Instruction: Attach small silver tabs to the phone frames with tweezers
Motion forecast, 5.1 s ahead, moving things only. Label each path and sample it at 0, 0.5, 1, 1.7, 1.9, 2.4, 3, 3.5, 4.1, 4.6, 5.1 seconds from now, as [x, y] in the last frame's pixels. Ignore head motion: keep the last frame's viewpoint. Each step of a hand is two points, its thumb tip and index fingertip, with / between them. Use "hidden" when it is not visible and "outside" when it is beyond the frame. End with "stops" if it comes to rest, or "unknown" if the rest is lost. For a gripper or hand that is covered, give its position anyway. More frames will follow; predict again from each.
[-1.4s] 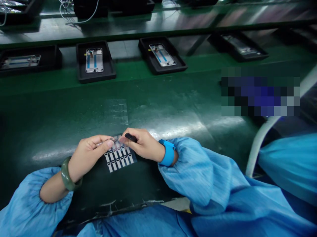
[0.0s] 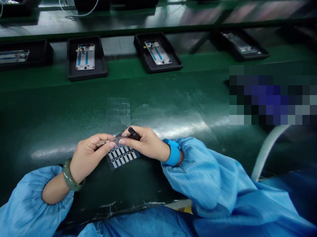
black tweezers: [134, 134] [134, 137] [133, 140] [130, 143] [129, 144] [130, 143] [129, 144] [129, 141] [139, 142] [141, 145] [139, 145]
left hand: [115, 144]/[115, 139] [117, 146]/[118, 143] [120, 151]/[120, 144] [122, 149]/[122, 150] [122, 149]/[122, 150] [119, 146]/[121, 144] [118, 143]/[120, 143] [121, 150]/[122, 143] [118, 147]/[121, 139] [122, 152]/[124, 142] [122, 148]/[125, 143]
right hand: [119, 141]/[122, 140] [122, 145]/[122, 142] [123, 149]/[124, 147] [123, 149]/[125, 149] [124, 149]/[123, 148] [122, 148]/[125, 149] [121, 151]/[123, 150] [121, 149]/[124, 148] [129, 147]/[126, 139] [130, 145]/[127, 146] [129, 145]/[126, 145]

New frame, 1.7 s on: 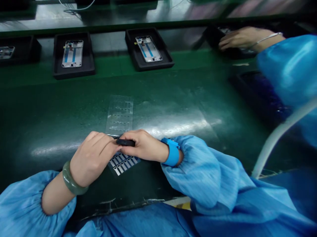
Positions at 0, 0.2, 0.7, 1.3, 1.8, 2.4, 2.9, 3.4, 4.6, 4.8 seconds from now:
black tweezers: [126, 142] [125, 143] [126, 142] [124, 143] [124, 140] [134, 141] [135, 145] [134, 144] [176, 114] [161, 118]
clear sheet of silver tabs: [120, 135] [120, 135] [120, 134] [120, 134] [118, 133] [120, 132] [119, 134] [119, 133] [144, 110] [144, 110]
left hand: [116, 149]/[118, 149] [117, 148]/[117, 149] [114, 146]/[116, 144] [113, 143]/[116, 143] [115, 149]/[117, 142] [112, 146]/[115, 138] [116, 151]/[119, 141] [117, 147]/[120, 142] [127, 153]/[129, 133] [129, 149]/[129, 131]
right hand: [118, 148]/[121, 148] [119, 148]/[118, 147] [117, 148]/[120, 148] [116, 150]/[119, 149] [116, 148]/[119, 147] [124, 147]/[121, 138] [124, 144]/[122, 146] [124, 144]/[121, 144] [161, 114]/[153, 126] [151, 116]/[150, 123]

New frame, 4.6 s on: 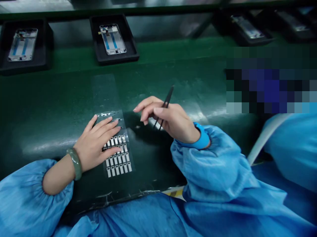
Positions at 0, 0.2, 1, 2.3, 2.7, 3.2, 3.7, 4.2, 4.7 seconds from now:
black tweezers: [165, 107] [151, 112] [150, 115] [139, 114] [100, 146] [88, 154] [81, 110] [82, 112] [84, 112]
black tray with phone frame: [25, 45] [25, 45] [25, 45] [56, 112] [82, 154] stops
small silver tab: hidden hidden [132, 130] [116, 123] [84, 166] [80, 160] [69, 124] [71, 127] [73, 127]
left hand: [119, 149]/[121, 128] [121, 145]/[121, 126] [129, 144]/[127, 124] [75, 143]/[84, 133] [88, 184]/[92, 170] [73, 161]/[79, 173] [70, 142]/[70, 132] stops
right hand: [149, 108]/[142, 120] [140, 111]/[141, 117] [139, 109]/[143, 116] [125, 115]/[135, 112] [86, 150]/[100, 144] [68, 170]/[73, 160] [63, 117]/[79, 111] [67, 121]/[78, 115] [69, 123]/[79, 116]

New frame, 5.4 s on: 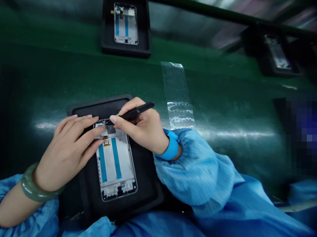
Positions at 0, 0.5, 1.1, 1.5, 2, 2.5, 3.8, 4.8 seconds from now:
black tweezers: [131, 114] [140, 104] [129, 110] [126, 115] [127, 116] [126, 116] [133, 112] [133, 108]
right hand: [111, 122]/[121, 116] [118, 108]/[129, 103] [111, 115]/[117, 111] [111, 118]/[113, 118] [110, 118]/[115, 117] [108, 120]/[112, 120] [112, 115]/[117, 115] [114, 111]/[120, 110]

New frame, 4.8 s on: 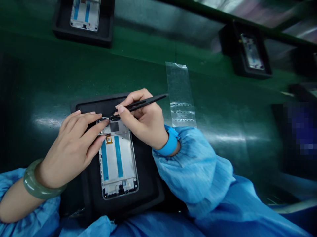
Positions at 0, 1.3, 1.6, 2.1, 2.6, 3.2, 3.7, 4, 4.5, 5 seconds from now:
black tweezers: [139, 105] [134, 112] [134, 115] [133, 115] [132, 118] [133, 117] [135, 115] [134, 114] [131, 114] [119, 105]
right hand: [119, 108]/[125, 107] [113, 115]/[118, 114] [113, 118]/[118, 116] [111, 118]/[116, 115] [110, 121]/[115, 118] [110, 122]/[115, 118] [112, 120]/[117, 115] [114, 118]/[118, 115] [112, 117]/[114, 117] [106, 110]/[107, 111]

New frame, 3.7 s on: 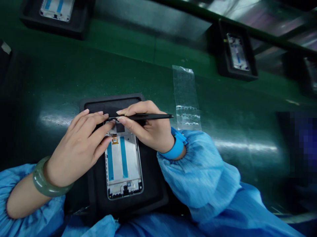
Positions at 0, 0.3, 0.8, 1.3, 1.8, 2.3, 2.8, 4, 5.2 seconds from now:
black tweezers: [144, 117] [143, 116] [139, 115] [127, 106] [143, 104] [139, 105] [126, 123] [245, 64] [246, 126]
black tray with phone frame: [57, 10] [57, 10] [57, 10] [57, 10] [57, 10] [57, 10] [57, 10] hidden [113, 94]
right hand: [120, 121]/[125, 115] [122, 119]/[126, 116] [120, 117]/[122, 117] [114, 111]/[116, 112] [121, 109]/[125, 110] [118, 109]/[123, 111] [117, 116]/[116, 119] [240, 47]/[208, 69] [229, 122]/[217, 119]

